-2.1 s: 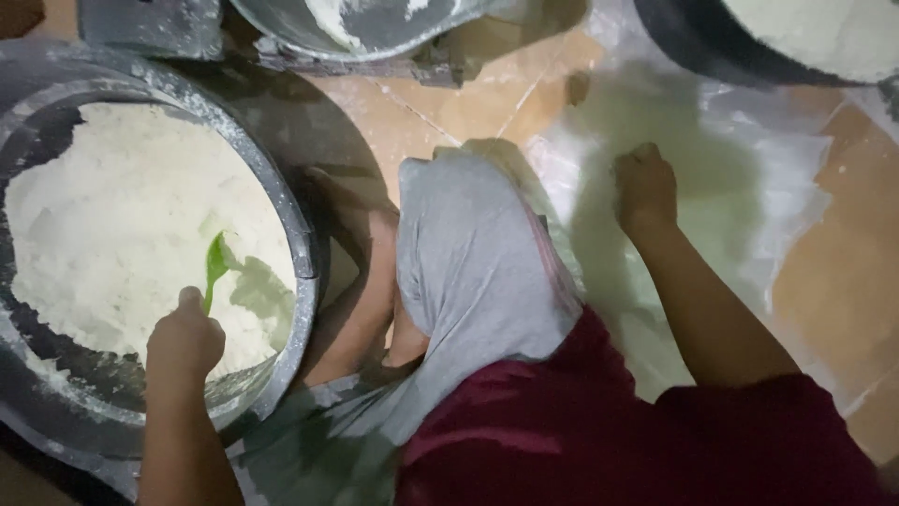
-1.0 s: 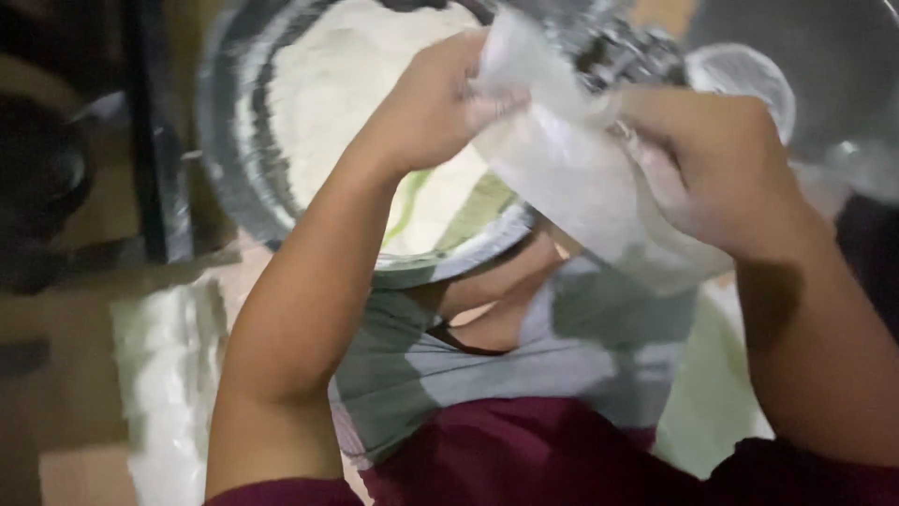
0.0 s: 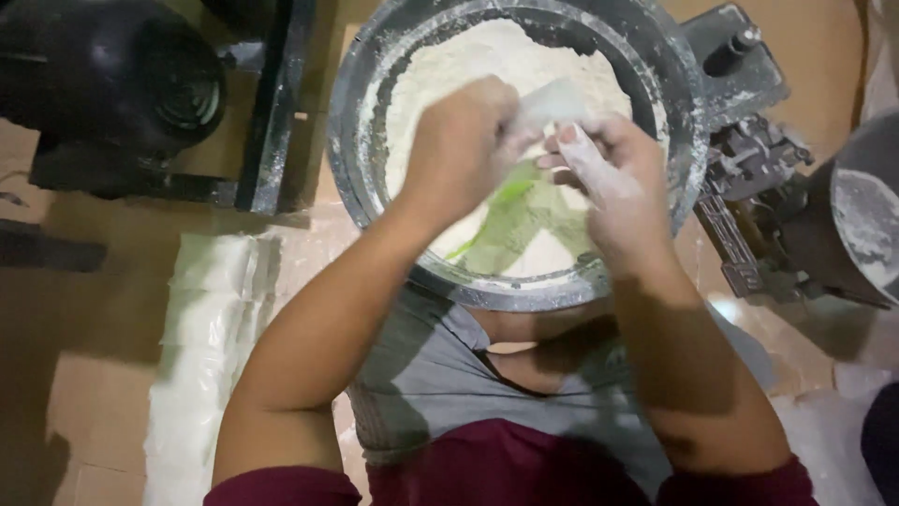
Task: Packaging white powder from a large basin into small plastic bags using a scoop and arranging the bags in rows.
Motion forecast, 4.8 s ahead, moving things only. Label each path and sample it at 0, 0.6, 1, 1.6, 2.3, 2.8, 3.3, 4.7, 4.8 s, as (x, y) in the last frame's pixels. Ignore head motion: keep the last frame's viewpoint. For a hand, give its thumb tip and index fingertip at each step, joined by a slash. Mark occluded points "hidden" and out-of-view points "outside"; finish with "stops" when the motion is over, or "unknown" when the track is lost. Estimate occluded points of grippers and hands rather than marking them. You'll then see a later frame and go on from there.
green plastic scoop: (494, 214) (494, 214) (494, 214) (494, 214) (511, 169) (495, 148) hidden hidden hidden
small clear plastic bag: (545, 124) (523, 187) (525, 182) (535, 158) (624, 111) (628, 117) (612, 134) (553, 154) (548, 156)
left hand: (527, 140)/(508, 131) (533, 203)/(491, 189) (485, 167)/(487, 158) (503, 164)/(513, 163) (481, 180)/(482, 182) (472, 152)/(462, 155) (485, 159)/(478, 148) (544, 152)/(542, 154) (510, 153)/(509, 155)
right hand: (562, 131)/(573, 132) (565, 146)/(578, 163) (570, 183)/(564, 177) (570, 168)/(580, 158) (659, 99)/(670, 119) (674, 95)/(683, 114) (661, 112)/(669, 120) (574, 111)/(562, 128) (569, 123)/(567, 129)

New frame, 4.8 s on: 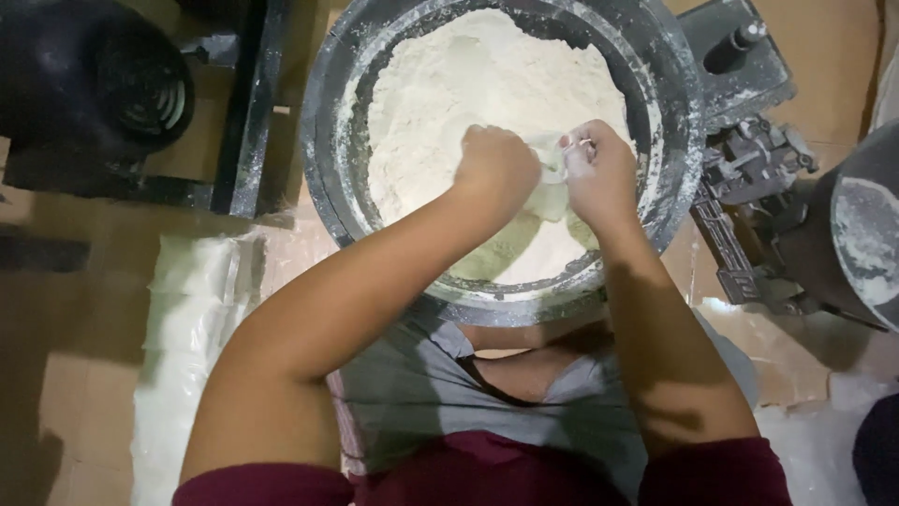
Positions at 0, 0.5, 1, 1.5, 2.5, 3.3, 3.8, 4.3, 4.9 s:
green plastic scoop: hidden (441, 137) (444, 198) (439, 168) (509, 153) (433, 227) (442, 198) (523, 154) (493, 163)
small clear plastic bag: (549, 176) (540, 181) (550, 158) (545, 160) (543, 180) (534, 165) (534, 163) (530, 173) (533, 178)
left hand: (511, 173)/(509, 175) (403, 156)/(407, 162) (423, 195)/(432, 203) (383, 172)/(396, 168) (444, 176)/(457, 175) (411, 218)/(417, 228) (389, 199)/(405, 198) (480, 153)/(475, 149) (418, 203)/(429, 189)
right hand: (570, 143)/(568, 149) (560, 149)/(565, 143) (586, 131)/(586, 132) (584, 136)/(580, 143) (585, 129)/(583, 138) (572, 129)/(570, 135) (562, 144)/(559, 142) (567, 148)/(552, 138) (576, 143)/(561, 135)

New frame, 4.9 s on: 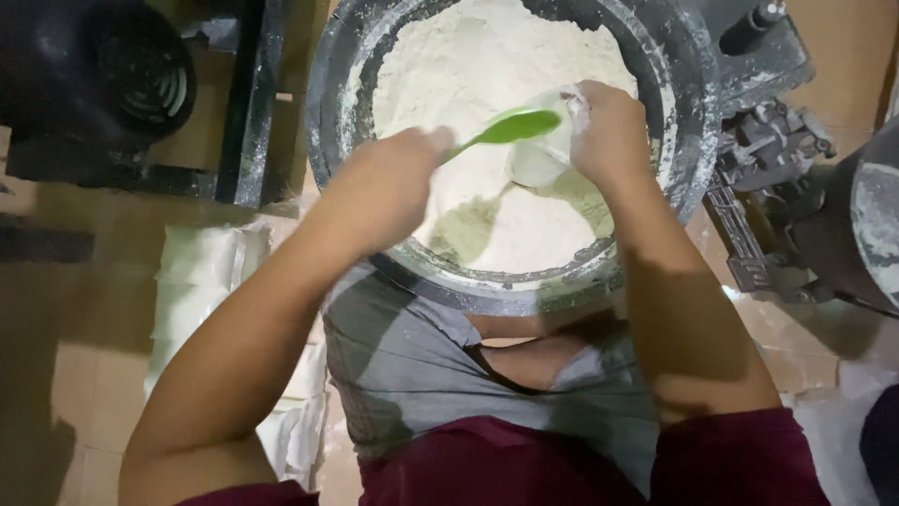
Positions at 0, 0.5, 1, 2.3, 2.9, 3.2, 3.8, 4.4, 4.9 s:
green plastic scoop: (499, 132) (521, 202) (491, 222) (459, 145) (472, 226) stops
small clear plastic bag: (541, 150) (557, 126) (559, 130) (556, 140) (566, 131) (574, 99) (649, 97) outside outside
left hand: (422, 174)/(432, 159) (483, 209)/(493, 201) (456, 217)/(460, 223) (400, 188)/(409, 173) (521, 110)/(528, 106) (520, 63)/(530, 57) (621, 17)/(616, 15) outside outside
right hand: (586, 113)/(571, 104) (585, 92)/(576, 87) (590, 99)/(579, 98) (592, 103)/(584, 106) (621, 128)/(603, 106) (629, 91)/(623, 75) (733, 77)/(726, 61) outside outside

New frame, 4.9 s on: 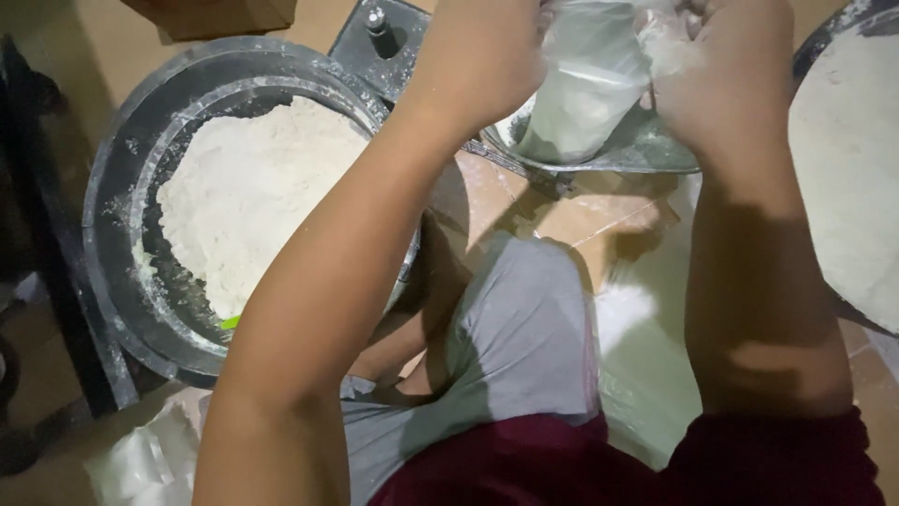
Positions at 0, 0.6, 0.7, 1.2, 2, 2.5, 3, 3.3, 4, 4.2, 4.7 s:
small clear plastic bag: (587, 87) (594, 80) (594, 83) (547, 83) (54, 502) outside outside outside outside outside outside
left hand: (534, 34)/(538, 24) (541, 60)/(538, 19) (533, 128)/(529, 39) (513, 81)/(507, 86) outside outside outside outside outside outside outside
right hand: (649, 30)/(652, 25) (732, 5)/outside (707, 64)/(687, 27) (595, 63)/(591, 62) (134, 407)/(97, 405) outside outside outside outside outside outside

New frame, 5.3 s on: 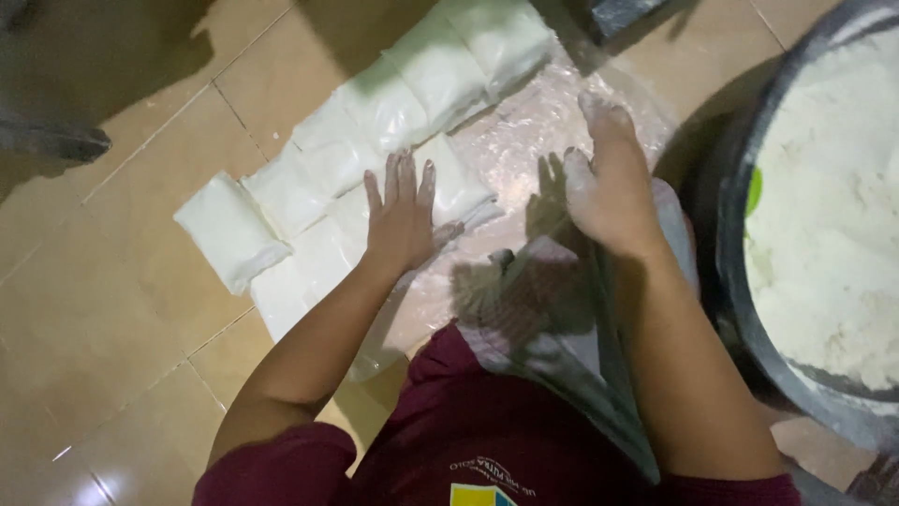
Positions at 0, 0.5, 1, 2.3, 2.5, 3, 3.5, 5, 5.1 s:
green plastic scoop: (754, 190) (754, 190) (754, 190) (748, 235) (796, 196) stops
small clear plastic bag: (449, 186) (455, 164) hidden hidden hidden hidden hidden (562, 176) (562, 176)
left hand: (461, 224)/(431, 165) (486, 188)/(470, 144) (744, 148)/(752, 133) (749, 213)/(764, 194) (870, 274)/outside outside unknown
right hand: (577, 158)/(584, 100) (686, 139)/(709, 73) outside outside outside outside outside outside outside

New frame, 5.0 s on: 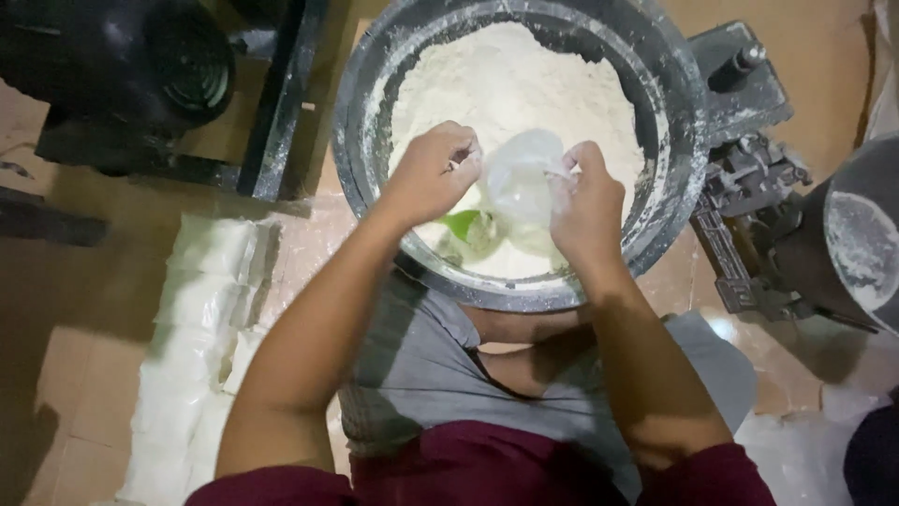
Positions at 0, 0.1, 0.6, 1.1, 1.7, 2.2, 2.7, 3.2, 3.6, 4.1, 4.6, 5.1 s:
green plastic scoop: (457, 222) (457, 222) (462, 210) (441, 75) (483, 128) (462, 103) (494, 132) (498, 129) (501, 127) (514, 171) (496, 216) (482, 135)
small clear plastic bag: (525, 180) (531, 178) (602, 157) (585, 164) (580, 166) (549, 136) (539, 138) (541, 141) (546, 155) (599, 96) (569, 137) (555, 135)
left hand: (477, 172)/(473, 172) (451, 182)/(449, 184) (444, 196)/(438, 200) (412, 94)/(412, 98) (465, 129)/(471, 128) (419, 113)/(424, 119) (457, 129)/(460, 139) (512, 148)/(515, 154) (437, 154)/(447, 142) (477, 179)/(490, 174) (460, 214)/(469, 215) (419, 141)/(424, 142)
right hand: (553, 178)/(566, 170) (564, 168)/(569, 166) (633, 160)/(643, 143) (614, 164)/(613, 159) (603, 157)/(602, 164) (572, 123)/(577, 137) (563, 128)/(554, 130) (564, 126)/(558, 121) (578, 124)/(566, 118) (641, 54)/(633, 48) (597, 99)/(592, 103) (565, 103)/(561, 112)

